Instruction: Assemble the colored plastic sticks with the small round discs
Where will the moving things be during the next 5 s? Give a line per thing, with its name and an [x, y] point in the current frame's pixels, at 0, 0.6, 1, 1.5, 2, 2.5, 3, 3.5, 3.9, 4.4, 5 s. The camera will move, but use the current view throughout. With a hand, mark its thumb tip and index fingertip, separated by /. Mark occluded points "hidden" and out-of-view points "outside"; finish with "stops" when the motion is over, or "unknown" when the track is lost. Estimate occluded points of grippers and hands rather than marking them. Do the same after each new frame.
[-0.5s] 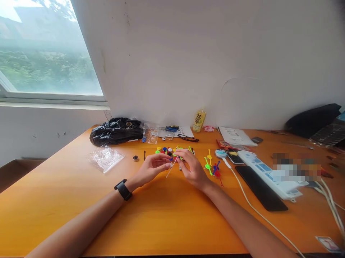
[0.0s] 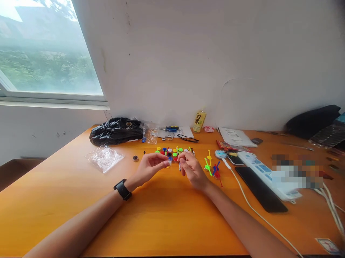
white plastic stick: [179, 163] [173, 168] [187, 152] [196, 154] [202, 156] [204, 157] [206, 160] [208, 162] stops
small white disc: [170, 162] [173, 166] [187, 152] hidden hidden hidden hidden [208, 162] stops
black plastic stick: [144, 153] [144, 153] [144, 153] [144, 153] [144, 155] [143, 162] [150, 149] [167, 172] [168, 172] [167, 166] [165, 161]
small black disc: [135, 158] [135, 158] [135, 158] hidden hidden hidden hidden hidden hidden [157, 169] [162, 167]
left hand: [170, 163]/[169, 161] [172, 167]/[171, 166] [166, 161]/[168, 155] [141, 152]/[139, 153] [147, 154]/[143, 158] [147, 155]/[143, 158] [154, 148]/[150, 155] [173, 161]/[166, 169] [174, 162]/[167, 170] [160, 149]/[161, 169] [173, 165]/[173, 159]
right hand: [181, 160]/[182, 174] [173, 166]/[173, 168] [186, 152]/[187, 154] [203, 158]/[207, 161] [203, 157]/[205, 159] [204, 157]/[204, 156] [199, 151]/[200, 153] [168, 167]/[168, 166] [168, 167]/[170, 165] [175, 159]/[174, 160] [173, 165]/[171, 163]

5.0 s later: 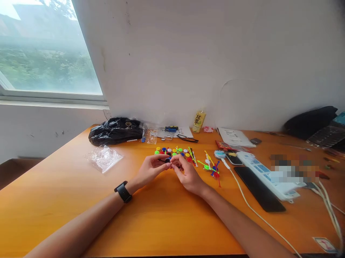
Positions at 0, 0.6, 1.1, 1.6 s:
black plastic stick: [165, 161] [169, 164] stops
left hand: [172, 165]/[172, 159] [168, 168]/[171, 163] [167, 168]/[169, 167] [170, 169]/[171, 167]

